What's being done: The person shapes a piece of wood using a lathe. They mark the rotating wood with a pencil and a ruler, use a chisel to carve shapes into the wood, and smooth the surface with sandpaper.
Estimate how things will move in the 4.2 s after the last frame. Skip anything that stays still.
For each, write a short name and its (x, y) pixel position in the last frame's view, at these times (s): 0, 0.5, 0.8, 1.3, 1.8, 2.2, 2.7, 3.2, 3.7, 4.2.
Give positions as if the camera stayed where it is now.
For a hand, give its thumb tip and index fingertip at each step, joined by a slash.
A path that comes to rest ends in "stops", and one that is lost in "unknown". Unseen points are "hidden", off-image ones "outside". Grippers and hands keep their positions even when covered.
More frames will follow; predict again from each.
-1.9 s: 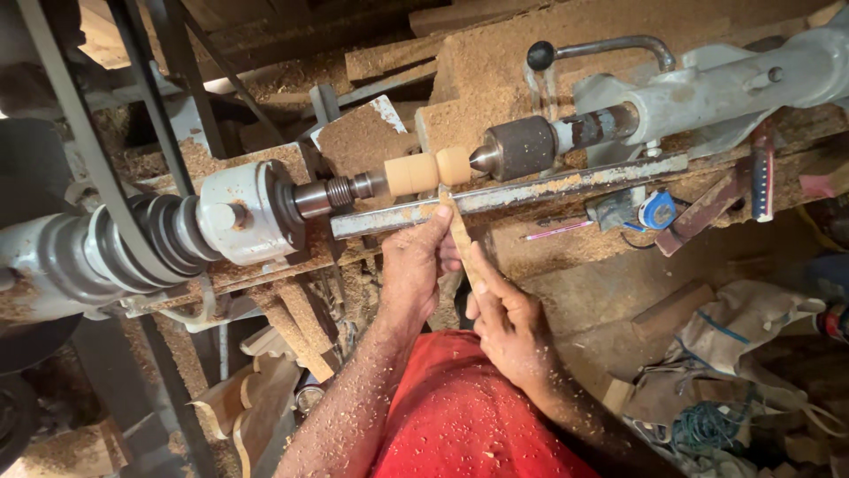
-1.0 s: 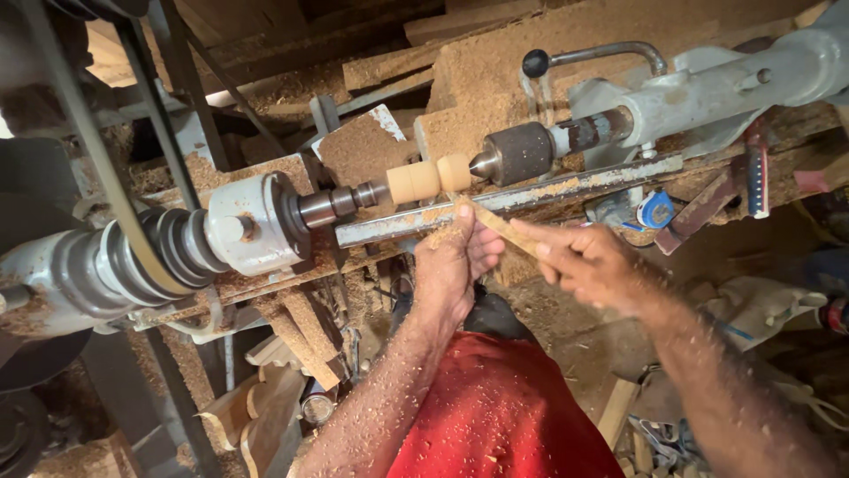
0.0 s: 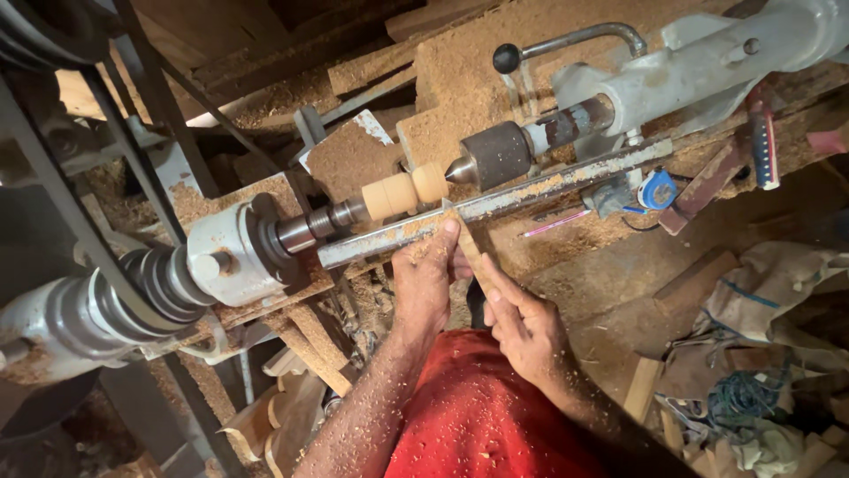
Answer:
flat metal chisel: (479, 266) (468, 263) (468, 263) (469, 259) (469, 264) (464, 261) (462, 253) (456, 249) (404, 283) (393, 295)
left hand: (448, 225)/(465, 236) (447, 224)/(463, 234) (449, 223)/(460, 226) (445, 222)/(456, 228) (443, 227)/(460, 242) (443, 227)/(456, 238) (444, 218)/(451, 224) (460, 239)/(473, 241) (416, 242)/(421, 271) (417, 256)/(423, 268)
right hand: (491, 299)/(485, 262) (477, 301)/(472, 264) (475, 302)/(472, 266) (478, 298)/(474, 258) (486, 300)/(480, 263) (475, 304)/(470, 267) (470, 296)/(469, 258) (465, 301)/(465, 254) (397, 308)/(419, 253) (431, 288)/(439, 246)

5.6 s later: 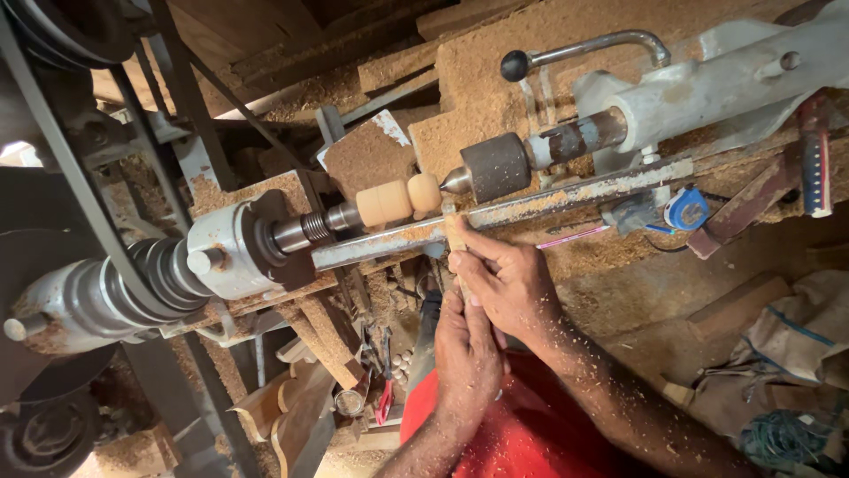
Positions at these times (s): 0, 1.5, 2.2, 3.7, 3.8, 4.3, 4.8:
flat metal chisel: (463, 272) (374, 280) (435, 277) (467, 314) (461, 314) (454, 290) (445, 286)
left hand: (475, 296)/(488, 300) (363, 296)/(373, 314) (436, 306)/(447, 323) (427, 284)/(442, 282) (432, 274)/(448, 277) (426, 255)/(443, 272) (421, 252)/(435, 273)
right hand: (459, 258)/(454, 227) (404, 285)/(417, 244) (435, 280)/(443, 233) (455, 301)/(448, 286) (449, 304)/(443, 282) (464, 322)/(456, 282) (453, 320)/(446, 280)

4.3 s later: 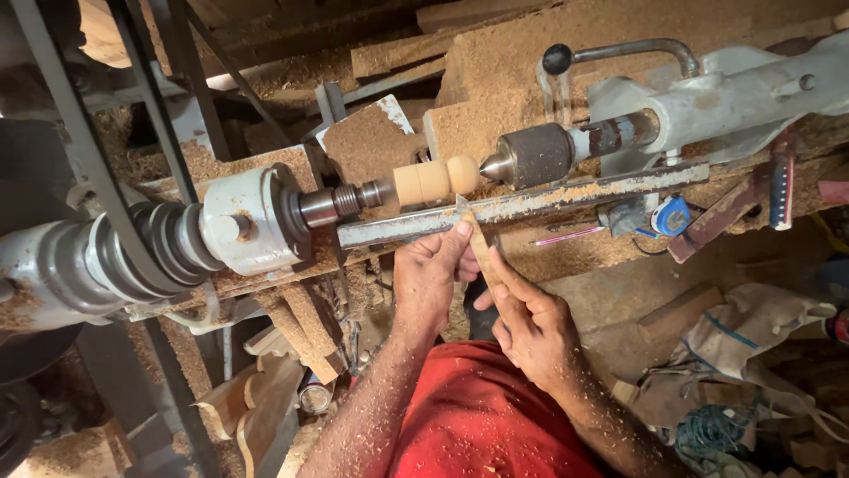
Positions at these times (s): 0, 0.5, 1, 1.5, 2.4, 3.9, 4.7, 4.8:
flat metal chisel: (488, 263) (480, 258) (487, 252) (523, 229) (476, 262) (537, 223) (474, 261) (473, 261)
left hand: (462, 226)/(475, 245) (456, 222)/(466, 246) (458, 220)/(472, 241) (479, 211)/(493, 225) (450, 224)/(462, 242) (484, 204)/(506, 219) (449, 220)/(461, 237) (449, 219)/(461, 236)
right hand: (499, 294)/(490, 254) (489, 291)/(482, 252) (501, 285)/(491, 249) (548, 250)/(523, 220) (486, 297)/(478, 255) (565, 232)/(534, 212) (485, 295)/(477, 253) (484, 294)/(476, 252)

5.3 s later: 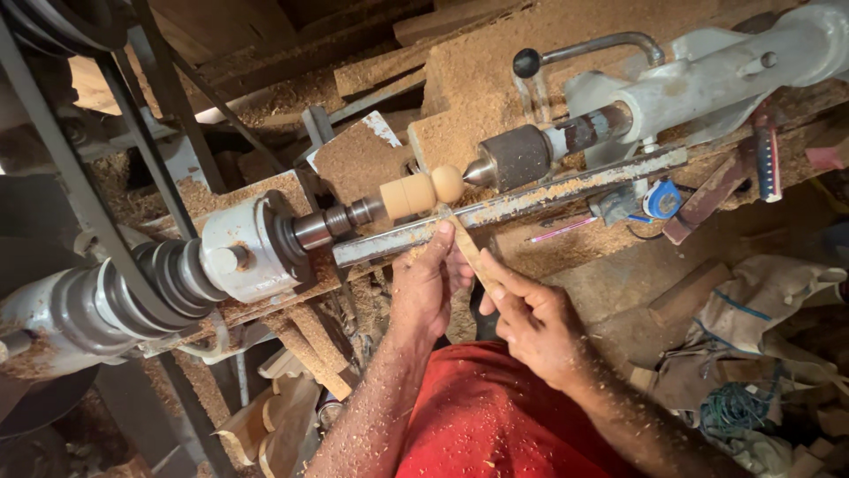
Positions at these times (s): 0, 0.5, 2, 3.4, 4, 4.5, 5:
flat metal chisel: (479, 266) (508, 245) (493, 270) (472, 265) (440, 265) (418, 262) (413, 258)
left hand: (446, 228)/(458, 238) (463, 222)/(482, 234) (504, 308)/(513, 318) (476, 294)/(485, 317) (431, 295)/(437, 317) (404, 282)/(410, 307) (395, 276)/(402, 307)
right hand: (495, 297)/(483, 259) (538, 263)/(512, 235) (494, 252)/(495, 217) (476, 242)/(478, 211) (459, 246)/(461, 216) (456, 245)/(455, 216) (456, 251)/(453, 218)

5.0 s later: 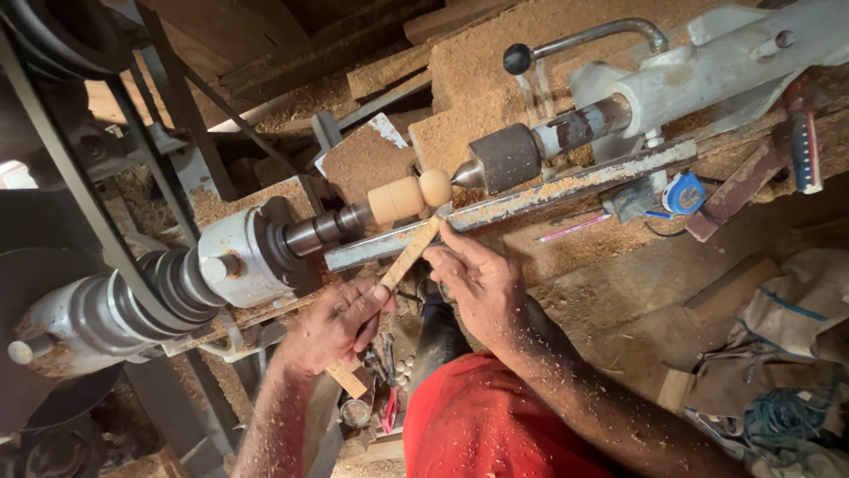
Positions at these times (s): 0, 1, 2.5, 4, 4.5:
flat metal chisel: (399, 268) (479, 263) (450, 298) (444, 292) (443, 290)
left hand: (380, 287)/(389, 317) (491, 291)/(510, 305) (445, 337)/(454, 331) (413, 249)/(433, 268) (414, 248)/(434, 268)
right hand: (442, 261)/(441, 227) (482, 245)/(469, 208) (445, 304)/(441, 283) (454, 322)/(447, 282) (453, 322)/(447, 283)

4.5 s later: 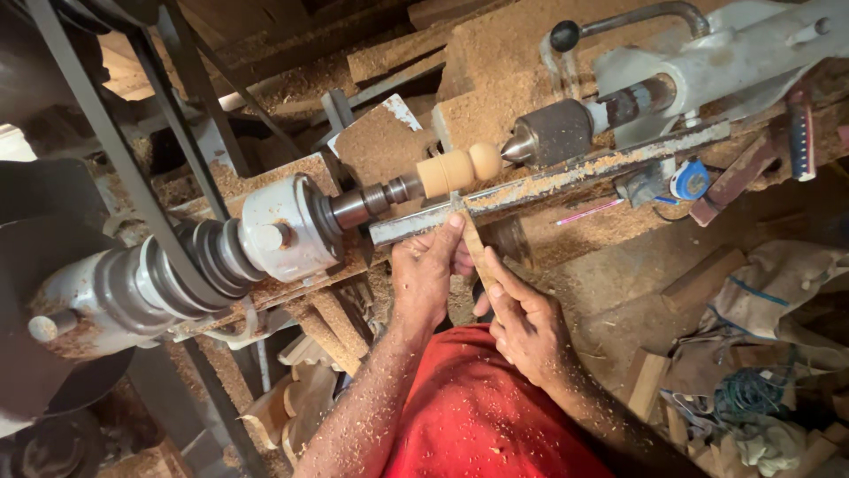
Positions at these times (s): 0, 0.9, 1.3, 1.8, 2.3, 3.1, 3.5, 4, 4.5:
right hand: (493, 292)/(484, 254) (501, 291)/(491, 255) (502, 292)/(491, 255) (499, 290)/(488, 253) (489, 291)/(481, 255) (483, 294)/(477, 254) (490, 295)/(482, 255) (504, 289)/(494, 252) (514, 282)/(501, 245)

